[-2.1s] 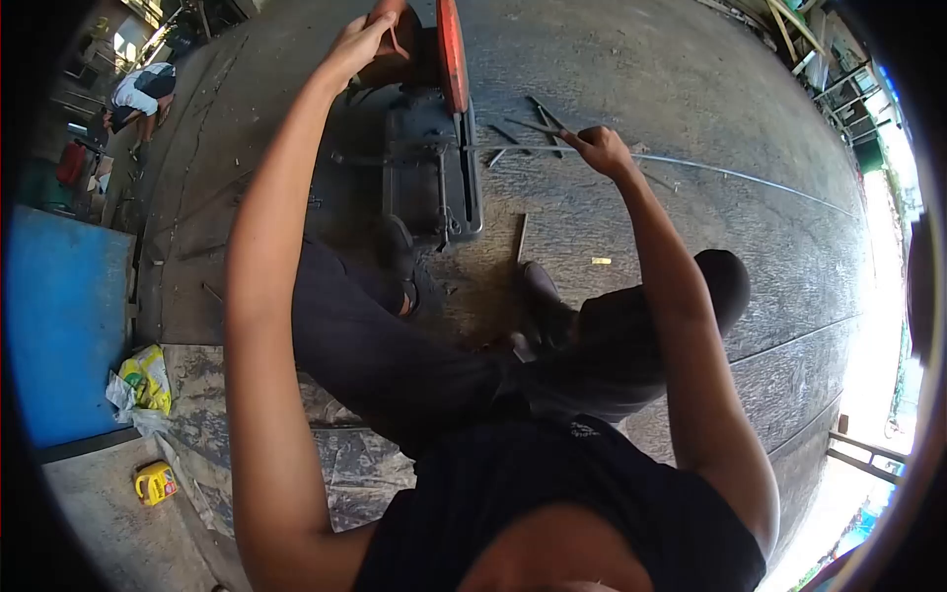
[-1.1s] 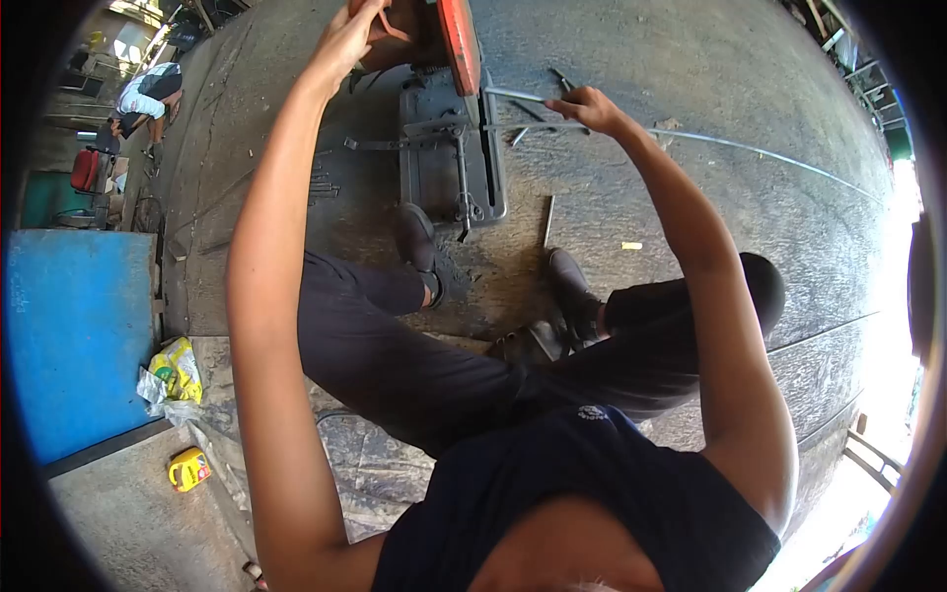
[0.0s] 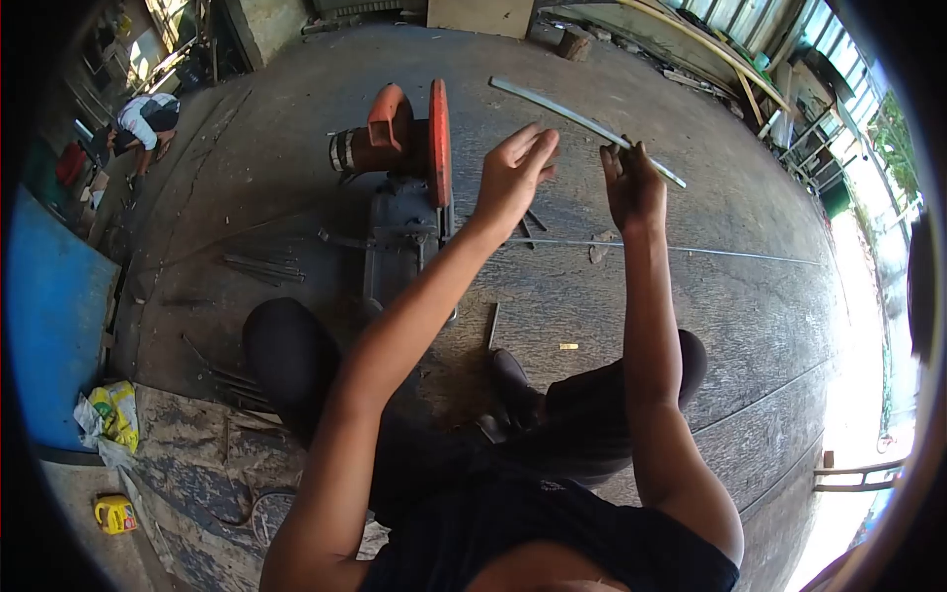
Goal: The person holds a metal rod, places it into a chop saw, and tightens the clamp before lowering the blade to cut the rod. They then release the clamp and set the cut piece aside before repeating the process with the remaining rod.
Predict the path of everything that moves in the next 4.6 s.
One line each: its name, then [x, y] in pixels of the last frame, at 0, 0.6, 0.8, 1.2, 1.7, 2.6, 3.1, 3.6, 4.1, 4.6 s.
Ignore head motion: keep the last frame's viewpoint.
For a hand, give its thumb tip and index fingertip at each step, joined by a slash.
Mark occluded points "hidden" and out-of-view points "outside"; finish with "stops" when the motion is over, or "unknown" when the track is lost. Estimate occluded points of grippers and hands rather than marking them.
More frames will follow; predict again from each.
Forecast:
short cut metal rod: [595, 127] [568, 123] [566, 123] [566, 123] [570, 118] [589, 135] [563, 126] [306, 247] [234, 261] [294, 296]
left hand: [551, 131]/[547, 126] [541, 118]/[548, 111] [540, 118]/[547, 112] [539, 116]/[545, 112] [475, 93]/[483, 91] [446, 87]/[466, 83] [409, 71]/[430, 70] [191, 219]/[207, 197] [237, 263]/[240, 260] [240, 327]/[226, 321]
right hand: [643, 147]/[626, 139] [623, 142]/[606, 138] [621, 142]/[603, 138] [620, 143]/[602, 138] [618, 128]/[590, 118] [594, 148]/[592, 112] [602, 141]/[578, 127] [341, 266]/[315, 283] [279, 300]/[279, 286] [293, 299]/[296, 294]

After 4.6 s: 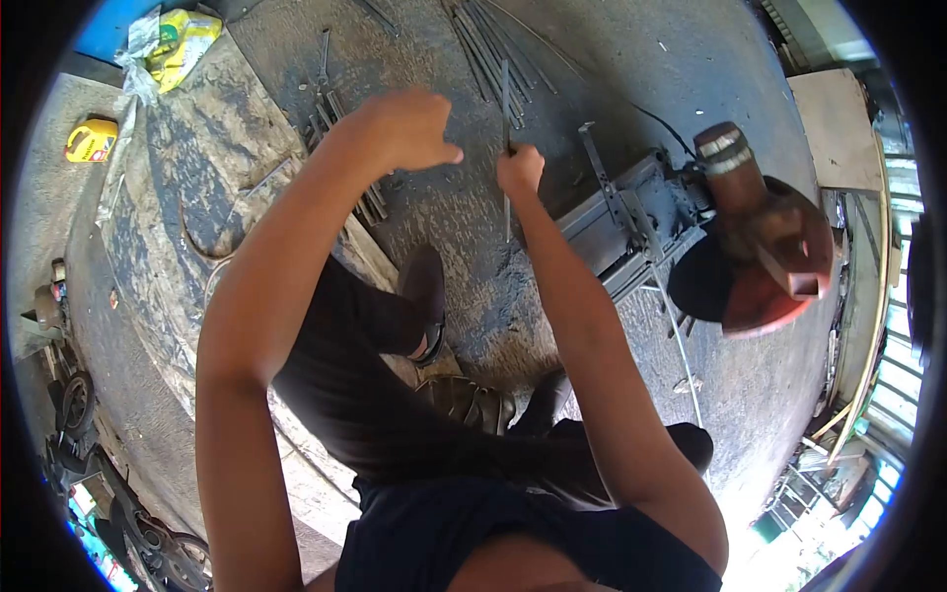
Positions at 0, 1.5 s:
left hand: [447, 158]/[427, 118] [570, 213]/[567, 144]
right hand: [502, 151]/[508, 147] [498, 346]/[496, 341]

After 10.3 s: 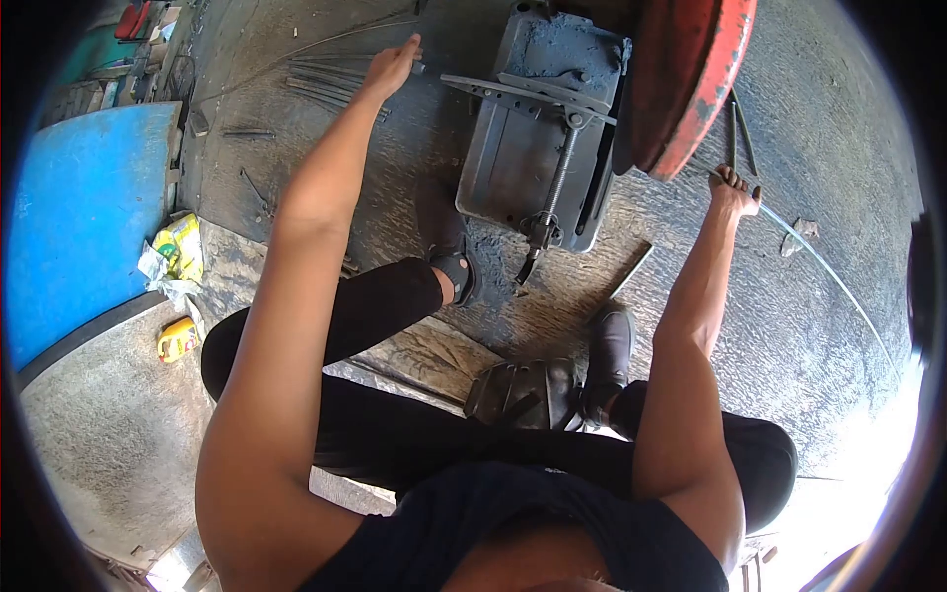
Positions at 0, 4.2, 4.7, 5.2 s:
red chop saw: [629, 89] hidden hidden [590, 107]

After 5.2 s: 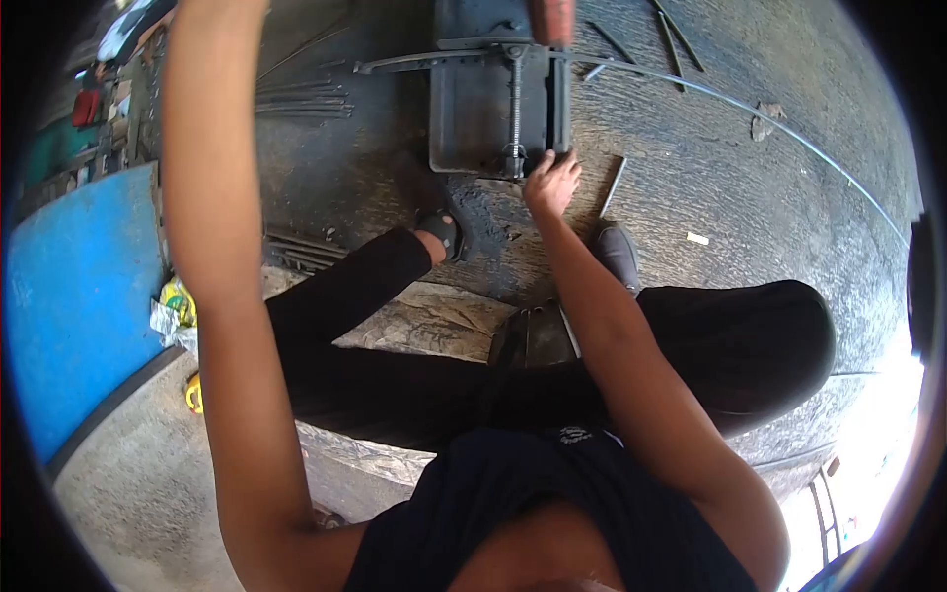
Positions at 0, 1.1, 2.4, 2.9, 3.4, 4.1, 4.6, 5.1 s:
red chop saw: [518, 41] [545, 9] [480, 36] [507, 41] [502, 73] [510, 118] [500, 143] [491, 156]

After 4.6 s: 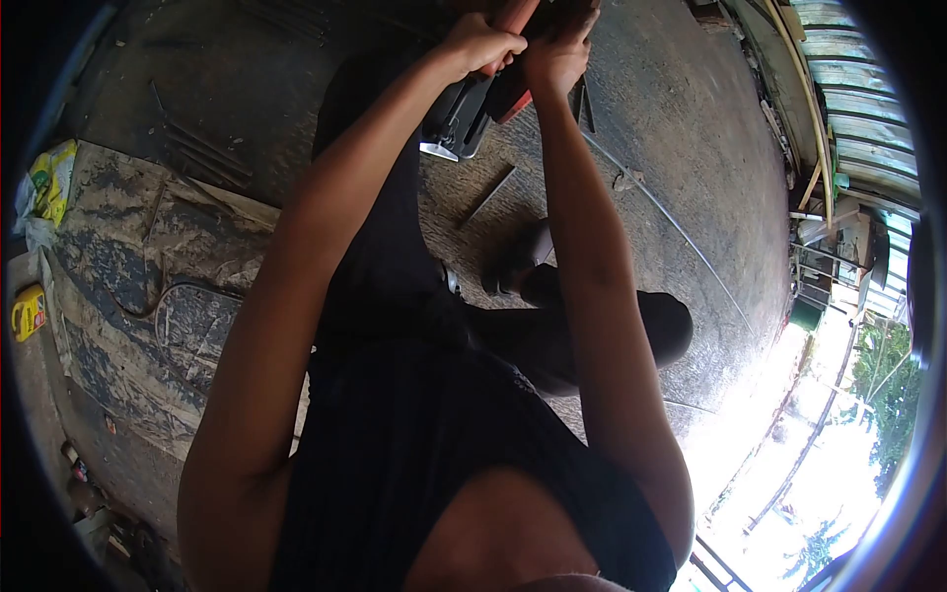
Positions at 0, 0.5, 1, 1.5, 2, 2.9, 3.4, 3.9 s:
red chop saw: [500, 86] [495, 88] [489, 93] [487, 98] stops
right hand: [552, 34]/[597, 13] [553, 25]/[602, 6] [544, 35]/[594, 13] [536, 41]/[596, 23] [535, 42]/[594, 25] [536, 47]/[585, 23] [537, 47]/[587, 26] [530, 52]/[588, 27]

